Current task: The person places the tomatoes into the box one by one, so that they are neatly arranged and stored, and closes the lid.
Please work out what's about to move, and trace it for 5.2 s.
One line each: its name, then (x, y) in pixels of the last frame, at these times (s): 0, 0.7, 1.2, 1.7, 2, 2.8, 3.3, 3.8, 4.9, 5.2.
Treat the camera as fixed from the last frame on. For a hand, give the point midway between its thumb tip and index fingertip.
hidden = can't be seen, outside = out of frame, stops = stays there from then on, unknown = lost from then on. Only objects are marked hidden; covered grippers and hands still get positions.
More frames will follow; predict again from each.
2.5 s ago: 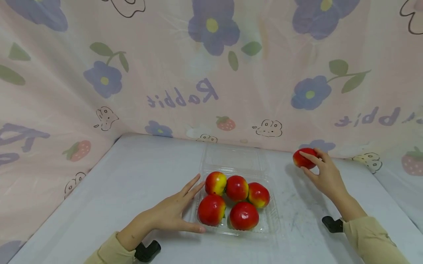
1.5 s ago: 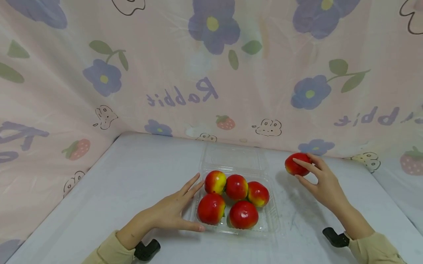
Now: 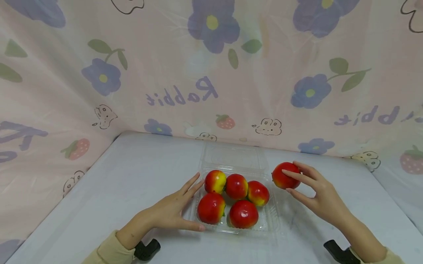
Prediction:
red and yellow tomato: (286, 176) (278, 187) (273, 199) (263, 213) stops
right hand: (290, 185) (282, 195) (275, 208) (265, 220) (266, 219) (271, 193) (272, 174) unknown

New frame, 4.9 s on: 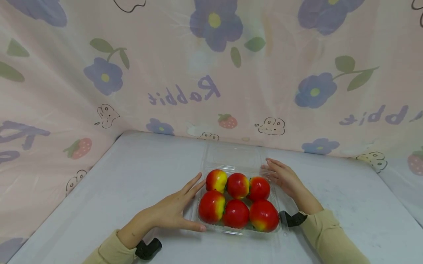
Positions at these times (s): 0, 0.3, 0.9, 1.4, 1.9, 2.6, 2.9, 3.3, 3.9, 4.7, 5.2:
clear plastic box with hinged lid: (238, 191) (237, 191) (238, 190) (238, 187) (239, 182) (239, 179) (240, 180) (240, 183) (240, 187) (241, 192) (241, 194)
right hand: (270, 160) (269, 160) (272, 159) (272, 155) (274, 154) (278, 152) (279, 152) (283, 151) (291, 151) (290, 162) (287, 170)

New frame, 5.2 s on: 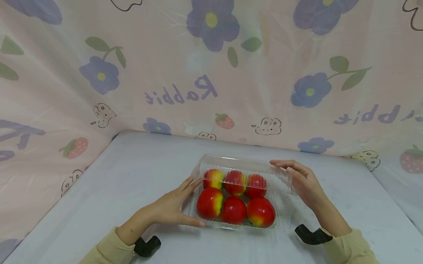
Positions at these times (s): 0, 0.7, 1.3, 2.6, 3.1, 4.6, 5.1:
left hand: (205, 201) (203, 199) (198, 193) (202, 194) (203, 199) (198, 200) (198, 199)
right hand: (283, 168) (284, 181) (283, 186) (281, 193) (281, 199) (283, 211) (281, 210)

